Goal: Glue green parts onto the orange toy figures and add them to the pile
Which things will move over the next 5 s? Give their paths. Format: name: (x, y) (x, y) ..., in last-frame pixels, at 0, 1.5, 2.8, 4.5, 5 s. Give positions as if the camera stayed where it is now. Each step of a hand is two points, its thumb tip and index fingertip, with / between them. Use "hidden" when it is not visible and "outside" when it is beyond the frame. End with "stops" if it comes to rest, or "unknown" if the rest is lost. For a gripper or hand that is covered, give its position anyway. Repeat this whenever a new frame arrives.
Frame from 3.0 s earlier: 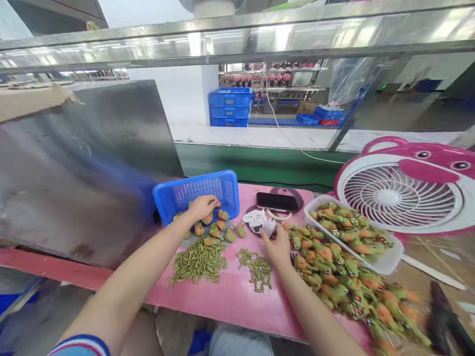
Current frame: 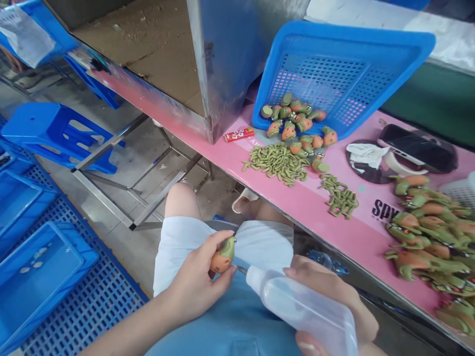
translucent glue bottle: hidden (302, 317) (300, 314) (392, 173) (388, 178)

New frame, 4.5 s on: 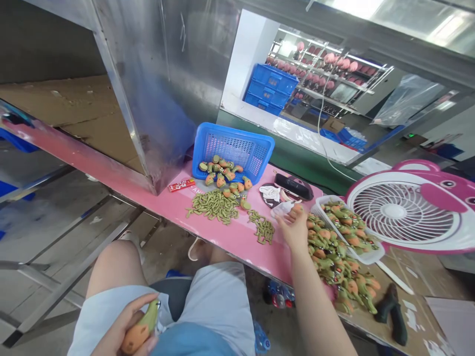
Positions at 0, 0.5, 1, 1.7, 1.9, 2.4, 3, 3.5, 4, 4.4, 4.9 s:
orange and green toy figure: hidden hidden (153, 338) (180, 336) (181, 335) (188, 340) (188, 344) (188, 349) outside outside (187, 355)
small curved green part: hidden hidden (239, 219) (182, 346) (181, 348) (183, 354) outside outside outside outside outside
right hand: (277, 214)/(290, 211) (240, 216)/(236, 217) (245, 216)/(242, 218) (194, 354)/outside outside outside outside (201, 329)/(194, 325) (199, 326)/(214, 345) (198, 323)/(214, 341) (204, 321)/(210, 340)

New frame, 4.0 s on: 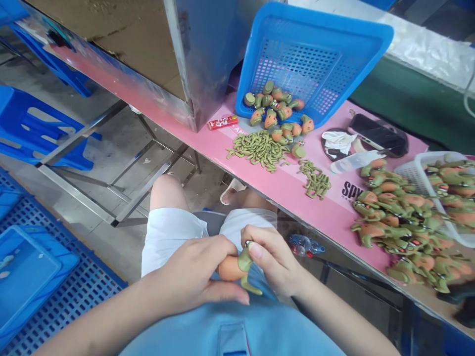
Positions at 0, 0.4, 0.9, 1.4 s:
orange and green toy figure: (235, 265) (236, 266) (235, 262) (222, 238)
small curved green part: (250, 288) (251, 287) (247, 283) (215, 224)
left hand: (257, 302)/(233, 266) (259, 294)/(231, 274) (255, 296)/(227, 277) (215, 223)/(224, 251)
right hand: (249, 245)/(257, 262) (247, 242)/(258, 259) (255, 242)/(254, 257) (239, 235)/(224, 220)

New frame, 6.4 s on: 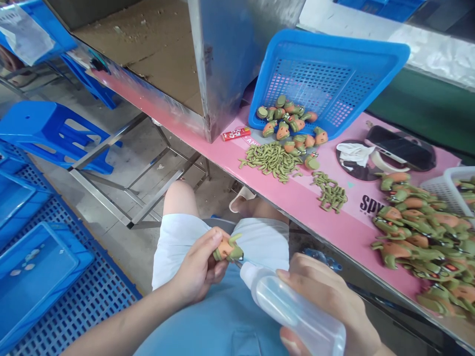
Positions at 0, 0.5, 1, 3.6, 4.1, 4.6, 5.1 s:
orange and green toy figure: (227, 251) (228, 252) (228, 250) hidden (226, 233) (246, 251) (242, 251)
translucent glue bottle: (294, 309) (290, 306) (285, 303) (381, 172) stops
small curved green part: (235, 238) (236, 240) (236, 238) hidden (231, 220) hidden hidden
small curved green part: hidden hidden hidden (325, 201) (326, 213) (247, 240) (239, 243)

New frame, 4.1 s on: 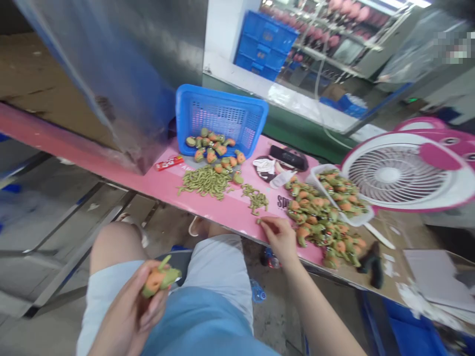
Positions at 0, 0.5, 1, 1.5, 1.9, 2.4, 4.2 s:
orange and green toy figure: (160, 280) (181, 294) (178, 295) (182, 292) (177, 284) (180, 285) (314, 212)
small curved green part: (165, 262) hidden hidden hidden (181, 265) (178, 266) hidden
small curved green part: (258, 222) (175, 283) (170, 288) (171, 290) (172, 279) (179, 288) hidden
left hand: (161, 262)/(169, 274) (180, 261)/(189, 285) (179, 258)/(185, 286) (182, 256)/(180, 289) (173, 256)/(176, 285) (162, 279)/(184, 280) unknown
right hand: (265, 221)/(263, 221) (181, 274)/(172, 285) (181, 276)/(173, 287) (184, 277)/(171, 287) (195, 277)/(188, 256) (172, 301)/(183, 288) (308, 202)/(319, 199)

